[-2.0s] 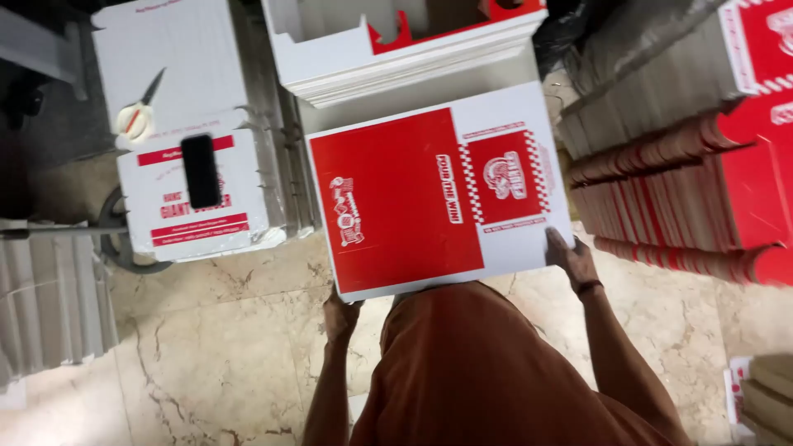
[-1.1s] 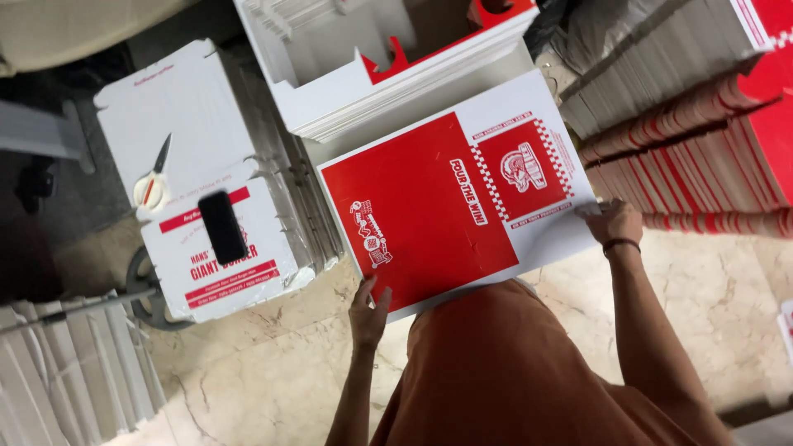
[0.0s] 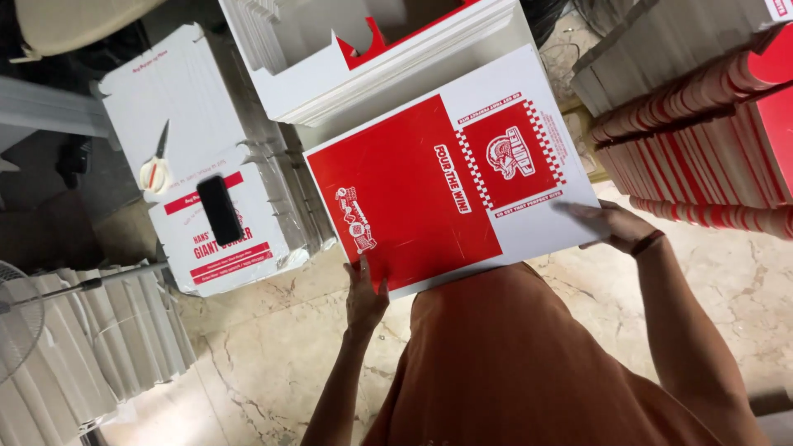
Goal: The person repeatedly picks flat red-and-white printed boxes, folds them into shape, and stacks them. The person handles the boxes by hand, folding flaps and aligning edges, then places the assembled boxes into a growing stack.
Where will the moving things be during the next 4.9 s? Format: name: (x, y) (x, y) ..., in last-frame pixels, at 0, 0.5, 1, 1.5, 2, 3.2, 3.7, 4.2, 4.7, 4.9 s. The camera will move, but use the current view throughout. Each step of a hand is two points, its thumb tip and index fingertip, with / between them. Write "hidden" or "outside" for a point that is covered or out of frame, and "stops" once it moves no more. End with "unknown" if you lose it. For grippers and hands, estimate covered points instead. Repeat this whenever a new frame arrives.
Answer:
left hand: (385, 277)/(362, 254) (395, 284)/(365, 255) (401, 287)/(363, 258) (401, 288)/(363, 258) (403, 289)/(364, 257) (459, 229)/(437, 177) (418, 217)/(402, 184) (377, 279)/(352, 259) (375, 282)/(356, 265) (372, 281)/(349, 264)
right hand: (577, 216)/(554, 206) (572, 202)/(588, 190) (572, 201)/(590, 192) (576, 205)/(595, 203) (583, 205)/(594, 200) (582, 195)/(582, 182) (567, 209)/(565, 204) (561, 203)/(583, 190) (576, 193)/(591, 185) (587, 185)/(590, 177)

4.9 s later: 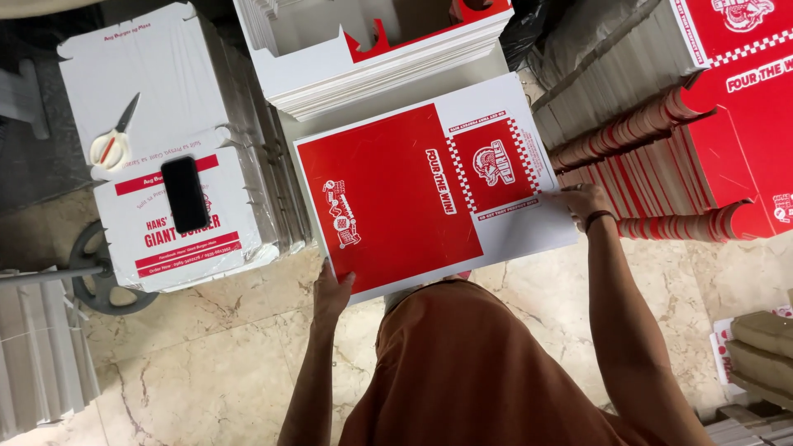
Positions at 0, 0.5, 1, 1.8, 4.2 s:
bundle of red-and-white printed box sheets: (434, 186) (439, 185) (432, 218) (468, 215) (479, 189)
left hand: (357, 273)/(331, 258) (349, 270)/(332, 254) (347, 302)/(335, 292) (227, 246)/(281, 260) (270, 224)/(225, 208)
right hand: (559, 195)/(560, 189) (557, 217)/(552, 213) (549, 250)/(548, 254) (703, 138)/(643, 206) (689, 145)/(712, 118)

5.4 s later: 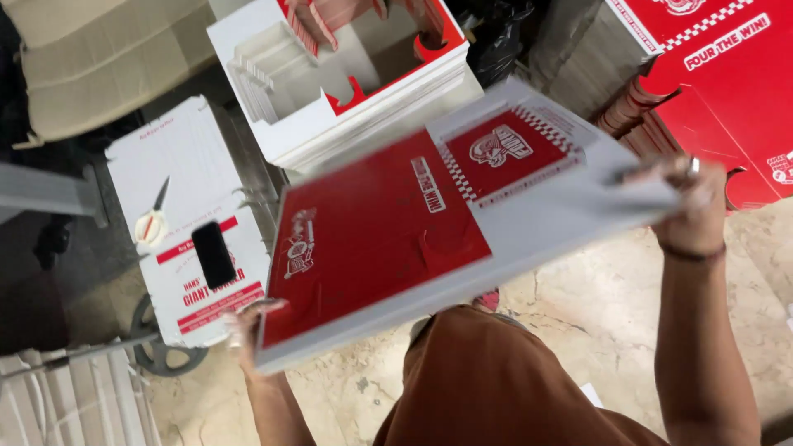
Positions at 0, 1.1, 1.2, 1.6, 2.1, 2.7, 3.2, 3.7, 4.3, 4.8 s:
bundle of red-and-white printed box sheets: (446, 211) (427, 235) (428, 237) (432, 241) (433, 235) (438, 243) (441, 231) (449, 231) (449, 231) (458, 214)
left hand: (256, 327)/(249, 302) (508, 233)/(481, 184) (509, 232)/(480, 184) (499, 247)/(507, 203) (495, 237)/(508, 201) (463, 245)/(466, 208) (471, 253)/(466, 202) (250, 268)/(206, 266) (250, 254)/(221, 258) (493, 281)/(501, 228)
right hand: (681, 195)/(642, 178) (536, 258)/(558, 269) (533, 254)/(551, 267) (507, 173)/(522, 199) (491, 145)/(501, 164) (495, 147)/(490, 153) (537, 141)/(546, 135) (592, 321)/(605, 323) (553, 294)/(559, 294) (512, 262)/(511, 261)

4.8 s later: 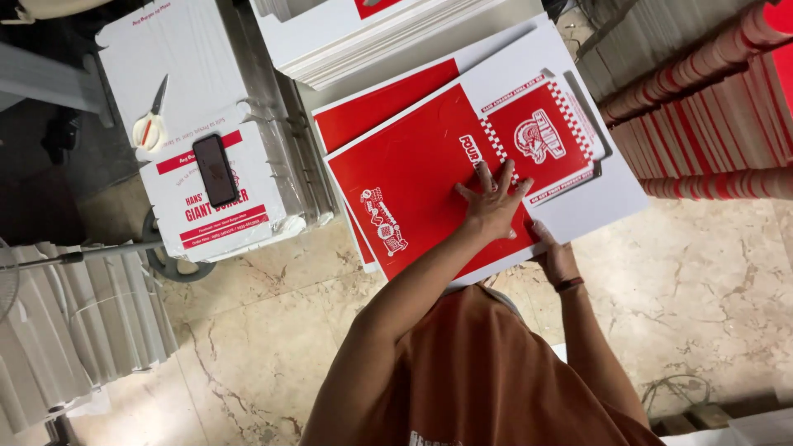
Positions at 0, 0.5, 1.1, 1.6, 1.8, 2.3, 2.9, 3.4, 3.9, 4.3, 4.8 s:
bundle of red-and-white printed box sheets: (481, 161) (480, 154) (490, 153) (482, 163) (487, 166) (487, 168) (483, 168) (483, 178) (482, 176) (486, 174) (491, 185)
left hand: (508, 239)/(528, 183) (511, 231)/(534, 173) (512, 205)/(536, 167) (490, 240)/(508, 190) (493, 244)/(509, 189) (500, 212)/(501, 161) (471, 213)/(485, 172) (425, 276)/(440, 221) (427, 266)/(452, 221) (413, 231)/(437, 200) (393, 230)/(422, 185)
right hand: (532, 222)/(531, 221) (534, 221)/(532, 219) (530, 220)/(529, 222) (517, 226)/(519, 243) (517, 225)/(521, 222) (506, 219)/(517, 217) (525, 232)/(518, 244) (432, 271)/(435, 285) (429, 278)/(434, 291) (432, 284)/(438, 274) (414, 302)/(418, 293)

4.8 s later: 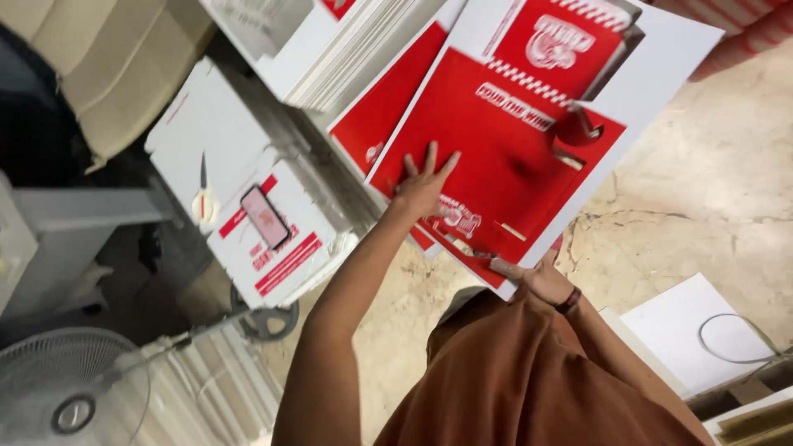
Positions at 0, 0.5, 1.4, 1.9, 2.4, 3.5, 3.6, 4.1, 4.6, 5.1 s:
bundle of red-and-white printed box sheets: (527, 124) (546, 139) (471, 134) (470, 140) (501, 116) (490, 118) (489, 102) (490, 111) (504, 120) (508, 121)
left hand: (443, 210)/(456, 155) (468, 219)/(428, 195) (618, 216)/(639, 213) (620, 150)/(602, 87) (635, 117)/(619, 57) (598, 97)/(615, 62) (607, 106)/(629, 63) (533, 179)/(523, 117) (536, 184)/(523, 118) (568, 158)/(530, 99)
right hand: (488, 268)/(489, 260) (610, 218)/(620, 215) (501, 5)/outside (639, 153)/(629, 162) (652, 112)/(663, 146) (641, 99)/(667, 118) (650, 95)/(675, 118) (590, 170)/(579, 183) (550, 176)/(551, 203) (541, 180)/(549, 205)

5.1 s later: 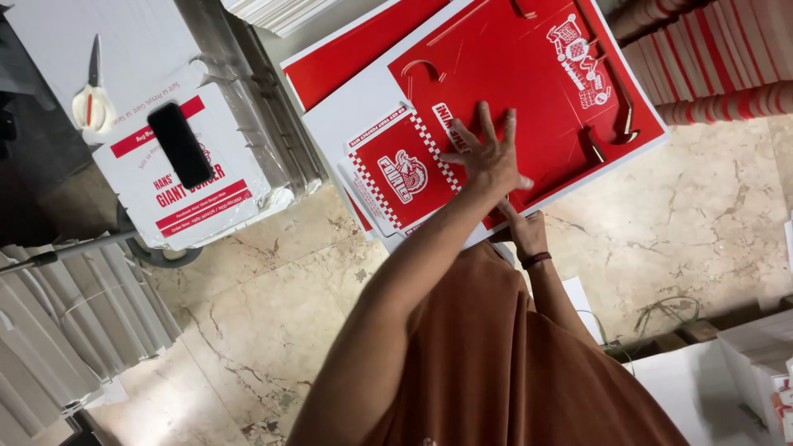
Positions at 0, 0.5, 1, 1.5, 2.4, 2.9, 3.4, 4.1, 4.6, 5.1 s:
bunch of cardboard offcut frames: hidden hidden hidden hidden (492, 22) outside outside outside (574, 131) outside
left hand: (524, 180)/(509, 110) (483, 174)/(495, 122) (487, 186)/(490, 120) (480, 268)/(461, 192) (333, 186)/(330, 139) (130, 19)/outside (50, 11)/outside (110, 99)/(107, 79) (296, 208)/(306, 181) outside
right hand: (496, 196)/(495, 220) (492, 197)/(496, 218) (498, 207)/(499, 219) (498, 201)/(497, 217) outside unknown

